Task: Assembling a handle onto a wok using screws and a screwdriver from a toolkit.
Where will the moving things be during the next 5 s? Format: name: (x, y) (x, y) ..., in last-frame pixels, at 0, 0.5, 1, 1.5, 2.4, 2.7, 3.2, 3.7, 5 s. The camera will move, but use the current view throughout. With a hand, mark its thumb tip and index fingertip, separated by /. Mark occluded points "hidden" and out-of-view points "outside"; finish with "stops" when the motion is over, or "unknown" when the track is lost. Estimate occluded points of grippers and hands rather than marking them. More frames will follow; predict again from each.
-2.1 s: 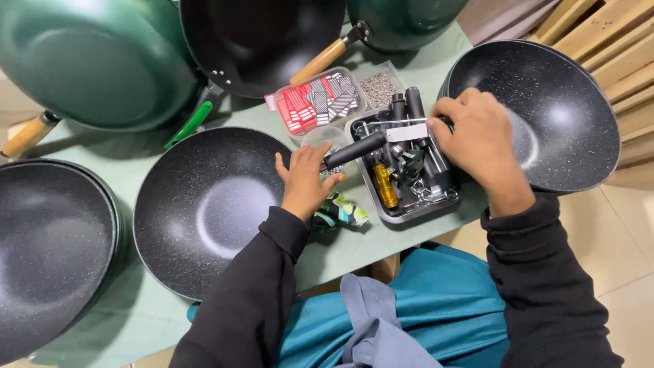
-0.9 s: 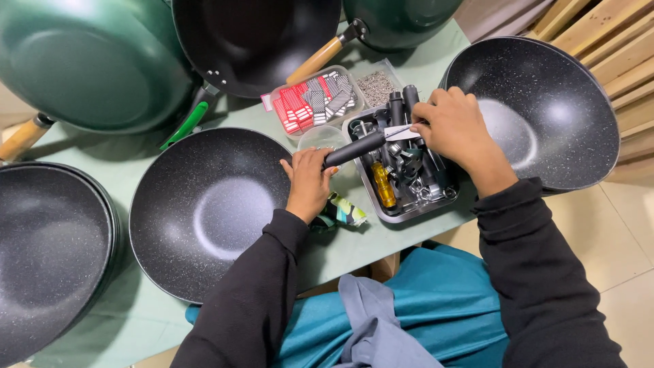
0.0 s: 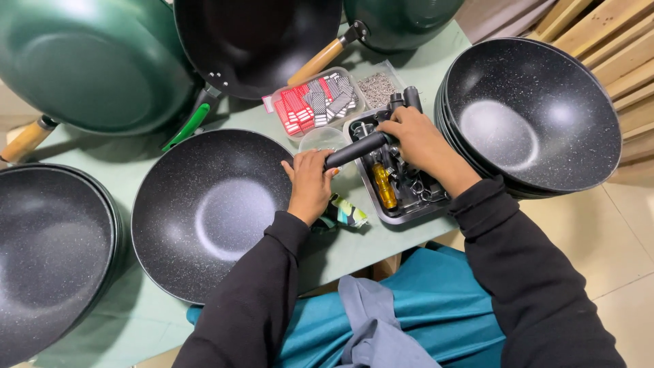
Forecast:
right hand: (399, 143)/(383, 130) (393, 148)/(382, 131) (384, 150)/(381, 129) (385, 149)/(382, 131) (388, 151)/(384, 129) (388, 154)/(385, 125) (385, 157)/(383, 124) (384, 153)/(383, 126) (389, 153)/(386, 128)

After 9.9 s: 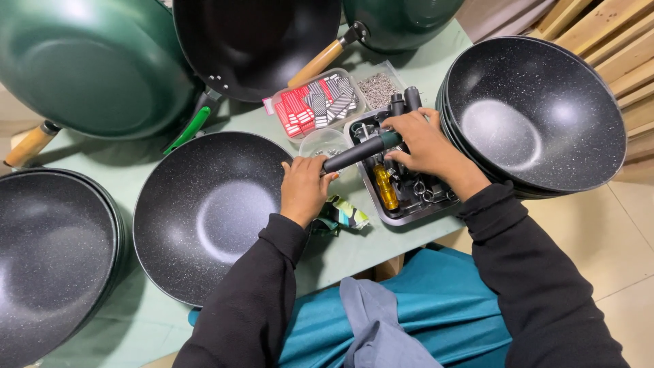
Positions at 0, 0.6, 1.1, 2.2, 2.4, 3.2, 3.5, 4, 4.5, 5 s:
right hand: (386, 158)/(385, 126) (386, 155)/(381, 123) (384, 150)/(384, 127) (385, 152)/(384, 129) (390, 151)/(385, 127) (389, 149)/(384, 126) stops

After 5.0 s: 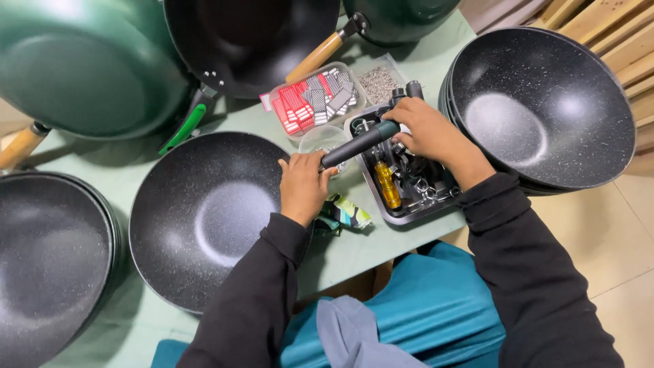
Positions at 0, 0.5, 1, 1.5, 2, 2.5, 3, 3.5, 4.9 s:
right hand: (392, 140)/(385, 118) (387, 130)/(380, 114) (385, 138)/(381, 116) (385, 141)/(381, 118) (388, 140)/(384, 107) (390, 123)/(382, 102) (408, 111)/(402, 99) (404, 117)/(401, 99) (405, 111)/(405, 103)

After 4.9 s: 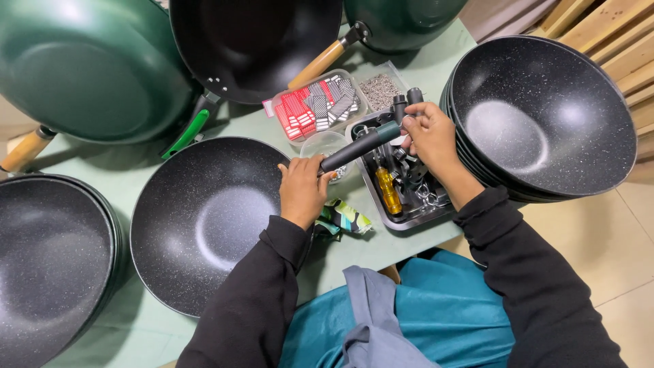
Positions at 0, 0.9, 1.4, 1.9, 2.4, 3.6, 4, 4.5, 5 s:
right hand: (407, 119)/(407, 111) (404, 122)/(396, 118) (410, 115)/(400, 108) (405, 128)/(402, 106) (405, 121)/(399, 114) (404, 118)/(400, 115) (405, 124)/(397, 109) (399, 119)/(393, 117) (406, 117)/(402, 114)

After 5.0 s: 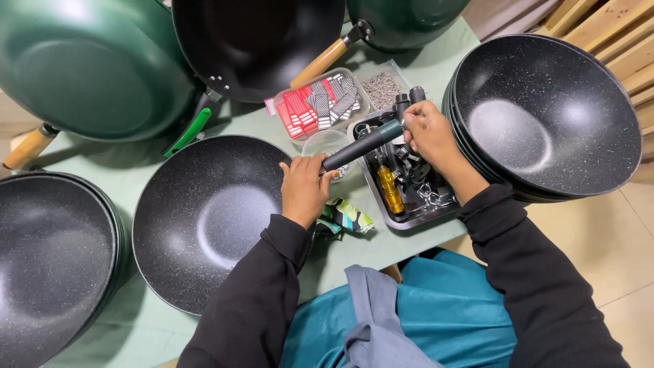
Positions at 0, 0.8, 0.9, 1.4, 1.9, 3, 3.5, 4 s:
right hand: (409, 116)/(405, 113) (407, 122)/(398, 121) (407, 119)/(395, 114) (408, 130)/(401, 115) (402, 119)/(399, 124) (409, 130)/(399, 115) (404, 118)/(399, 114) (407, 126)/(401, 113)

